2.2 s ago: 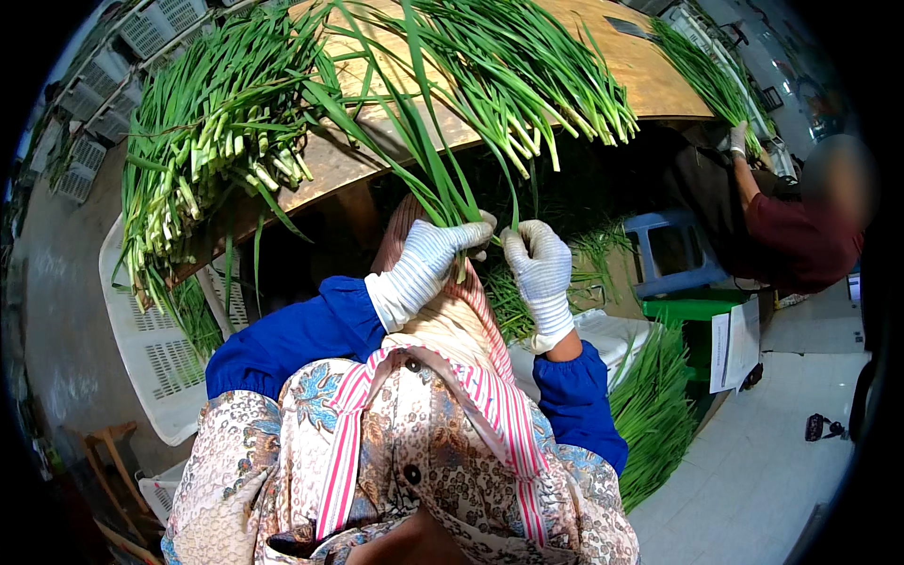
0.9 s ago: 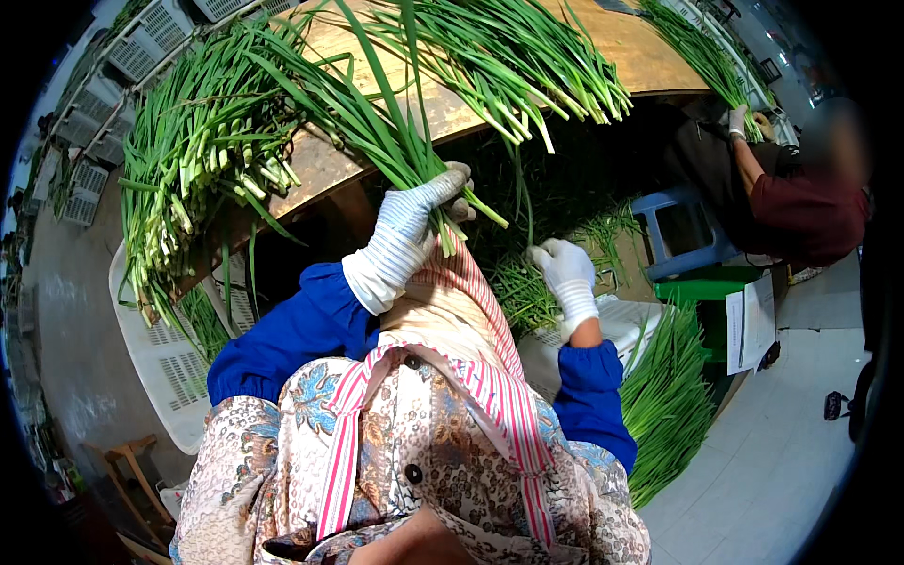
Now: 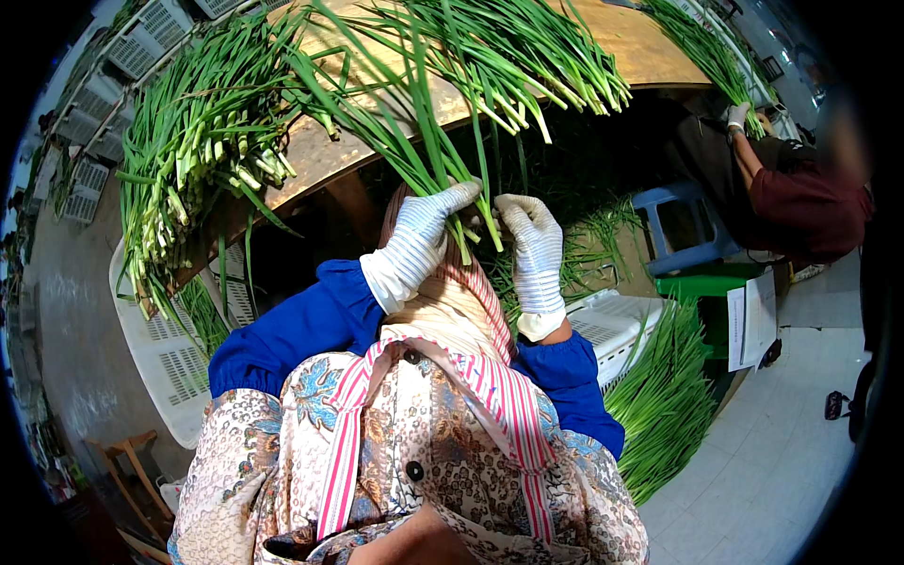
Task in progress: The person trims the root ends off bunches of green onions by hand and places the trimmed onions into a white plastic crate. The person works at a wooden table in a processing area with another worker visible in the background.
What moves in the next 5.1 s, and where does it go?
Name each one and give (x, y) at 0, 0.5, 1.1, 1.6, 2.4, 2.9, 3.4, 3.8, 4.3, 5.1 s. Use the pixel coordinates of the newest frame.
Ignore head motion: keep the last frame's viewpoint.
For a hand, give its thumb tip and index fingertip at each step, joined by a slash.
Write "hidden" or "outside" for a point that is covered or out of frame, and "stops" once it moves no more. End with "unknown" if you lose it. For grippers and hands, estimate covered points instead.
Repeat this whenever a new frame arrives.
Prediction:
bunch of green onions: (410, 144) (434, 151) (409, 129) (341, 113) (396, 118) (399, 124) (361, 116) (410, 121) (398, 128) (365, 104)
left hand: (472, 191)/(476, 186) (489, 200)/(490, 191) (464, 169)/(470, 165) (392, 116)/(417, 123) (452, 144)/(464, 139) (464, 156)/(471, 152) (425, 139)/(435, 137) (467, 167)/(471, 164) (461, 176)/(472, 172) (425, 145)/(436, 142)
right hand: (505, 206)/(499, 201) (507, 212)/(499, 215) (486, 212)/(483, 201) (505, 144)/(516, 146) (490, 191)/(484, 175) (509, 186)/(502, 186) (516, 132)/(520, 136) (501, 227)/(503, 217) (473, 197)/(473, 192) (553, 96)/(560, 90)

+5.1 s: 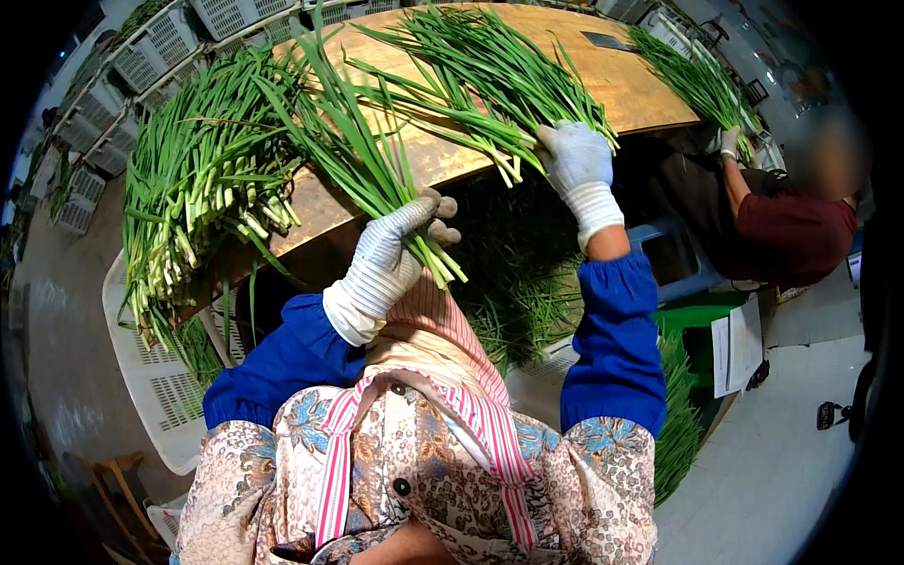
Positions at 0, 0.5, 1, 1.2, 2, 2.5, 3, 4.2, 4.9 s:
bunch of green onions: (367, 158) (398, 156) (388, 170) (369, 164) (395, 158) (400, 161) (390, 158) (431, 166) (377, 134)
left hand: (423, 201)/(434, 197) (446, 192)/(457, 192) (451, 201)/(467, 196) (436, 192)/(451, 193) (450, 196)/(457, 187) (450, 197)/(463, 188) (452, 198)/(464, 191) (469, 226)/(481, 207) (431, 185)/(437, 170)
right hand: (543, 147)/(550, 142) (484, 257)/(484, 223) (473, 220)/(470, 214) (562, 253)/(558, 248) (505, 208)/(513, 179) (492, 246)/(490, 248) (534, 241)/(529, 245) (552, 183)/(554, 163) (566, 141)/(559, 133)

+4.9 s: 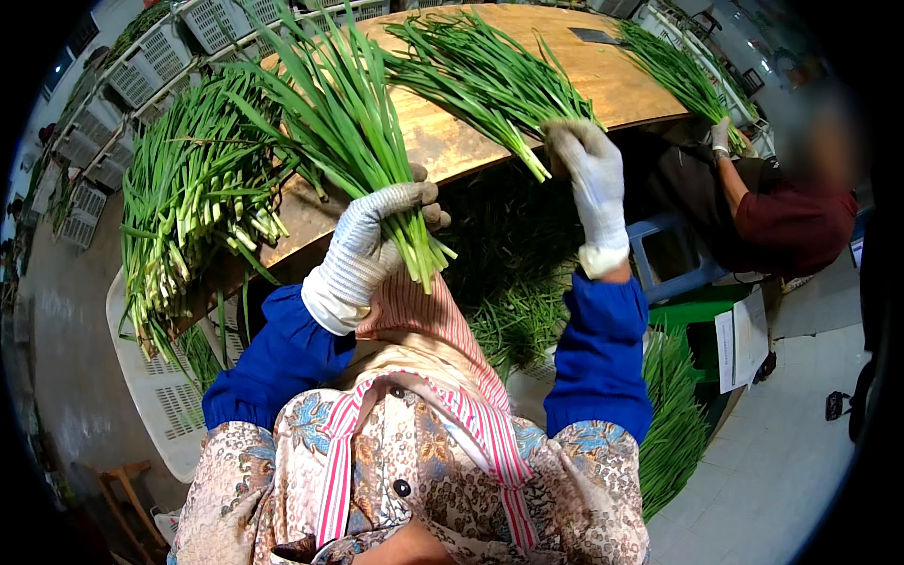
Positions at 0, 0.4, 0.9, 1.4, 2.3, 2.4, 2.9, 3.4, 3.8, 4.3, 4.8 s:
bunch of green onions: (360, 141) (371, 141) (360, 145) (403, 158) (386, 161) (383, 161) (381, 159) (394, 172) (379, 168) (370, 163) (388, 169)
few green onion stalks: hidden hidden (484, 112) (469, 156) (457, 141) (457, 141) (457, 141) (457, 141) (457, 141) (457, 141) (418, 182)
left hand: (415, 190)/(422, 174) (416, 184)/(425, 168) (414, 193)/(423, 179) (450, 204)/(459, 206) (442, 200)/(451, 195) (446, 198)/(455, 190) (440, 187)/(450, 186) (447, 213)/(456, 209) (437, 205)/(447, 200) (421, 208)/(435, 197) (439, 213)/(446, 206)
right hand: (555, 139)/(548, 132) (542, 167)/(545, 155) (532, 158)/(540, 146) (494, 239)/(495, 221) (476, 221)/(477, 211) (485, 220)/(490, 208) (600, 281)/(603, 274) (493, 231)/(488, 224) (529, 249)/(526, 250) (513, 191)/(526, 182) (472, 266)/(474, 247)

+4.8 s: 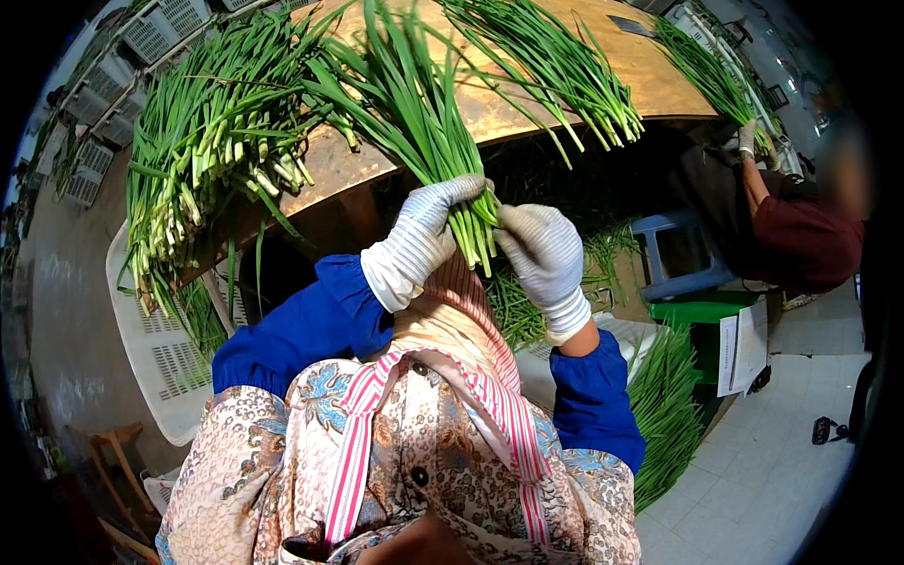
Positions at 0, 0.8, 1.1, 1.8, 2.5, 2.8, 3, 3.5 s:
bunch of green onions: (421, 127) (403, 121) (401, 113) (392, 103) (410, 109) (410, 108) (418, 123) (444, 127)
single green onion stalk: hidden hidden hidden hidden hidden (554, 85) (516, 130) (499, 179)
single green onion stalk: (544, 120) (544, 120) (544, 120) (530, 94) hidden hidden hidden hidden
left hand: (471, 177)/(477, 171) (465, 175)/(470, 162) (453, 168)/(465, 155) (453, 162)/(475, 151) (460, 161)/(476, 150) (457, 163)/(474, 153) (463, 183)/(483, 176) (486, 195)/(493, 189)
right hand: (503, 233)/(508, 212) (540, 286)/(545, 280) (581, 159)/(595, 151) (555, 133)/(558, 134) (581, 176)/(587, 163) (581, 123)/(590, 123) (541, 182)/(543, 171) (521, 214)/(518, 202)

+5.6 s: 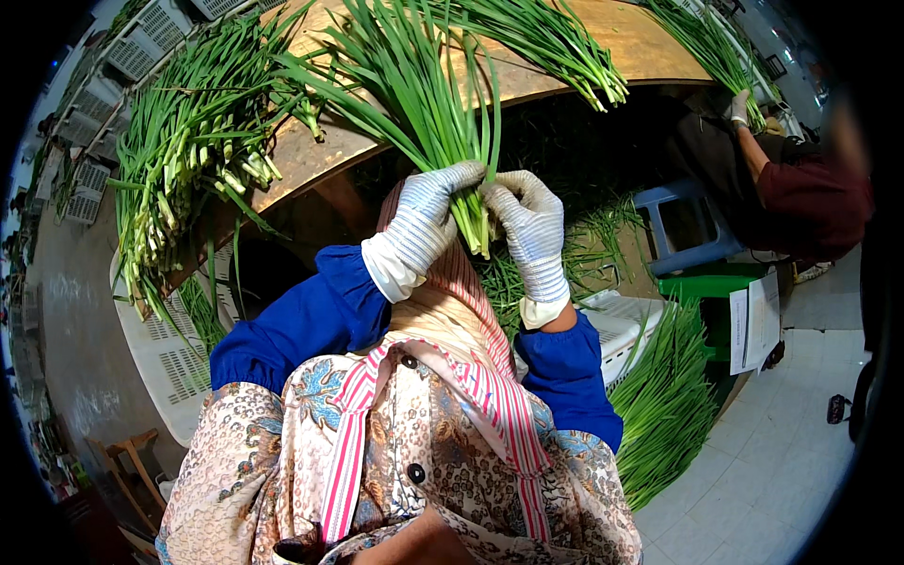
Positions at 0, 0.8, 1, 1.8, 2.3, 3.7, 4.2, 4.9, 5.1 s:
bunch of green onions: (431, 116) (413, 96) (398, 85) (423, 66) (532, 134) (435, 261) (407, 264) stops
left hand: (473, 167)/(476, 160) (467, 141)/(472, 142) (446, 115)/(454, 117) (472, 123)/(477, 117) (467, 247)/(463, 220) (333, 287)/(338, 275) (321, 291)/(317, 280) stops
right hand: (486, 192)/(486, 188) (529, 187)/(519, 181) (577, 211)/(566, 204) (510, 137)/(493, 102) (472, 185)/(478, 166) (490, 268)/(480, 246) (579, 255)/(572, 244) (583, 238)/(590, 213) (542, 238)/(538, 215)

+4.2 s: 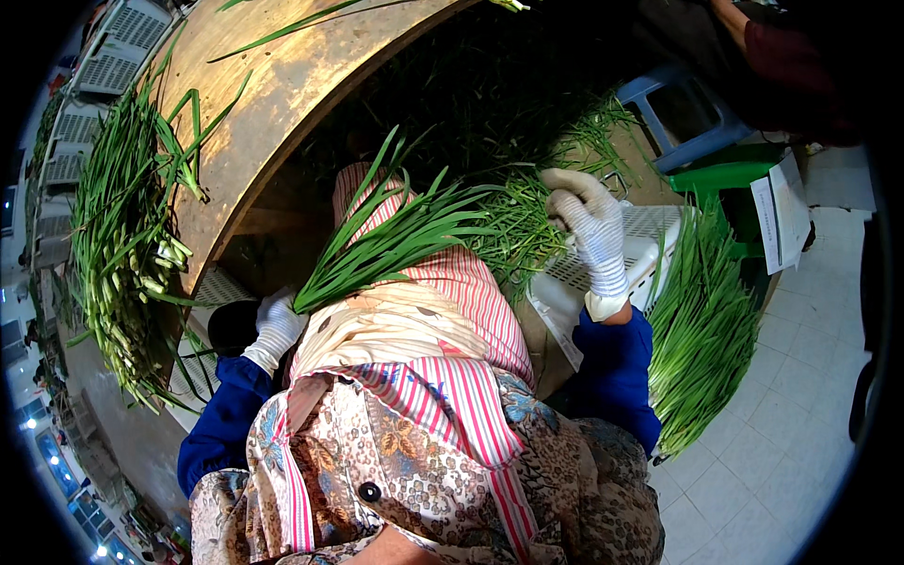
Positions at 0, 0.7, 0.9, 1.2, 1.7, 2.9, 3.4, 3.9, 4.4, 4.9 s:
bunch of green onions: (381, 250) (377, 248) (376, 249) (378, 240) (433, 58) (707, 346) (704, 335) (704, 335) hidden hidden
left hand: (306, 308)/(300, 297) (306, 307)/(302, 294) (306, 308)/(302, 294) (308, 308)/(302, 292) (497, 185)/(508, 168) (527, 242)/(534, 229) (487, 239)/(499, 231) (476, 232)/(490, 231) (432, 187)/(452, 177) (429, 184)/(449, 179)
right hand: (556, 195)/(545, 182) (557, 172)/(557, 138) (505, 187)/(491, 160) (548, 157)/(544, 143) (438, 289)/(560, 181) (660, 374)/(690, 375) (663, 366)/(689, 365) (666, 362)/(673, 360) (671, 183)/(669, 160) (640, 323)/(643, 310)

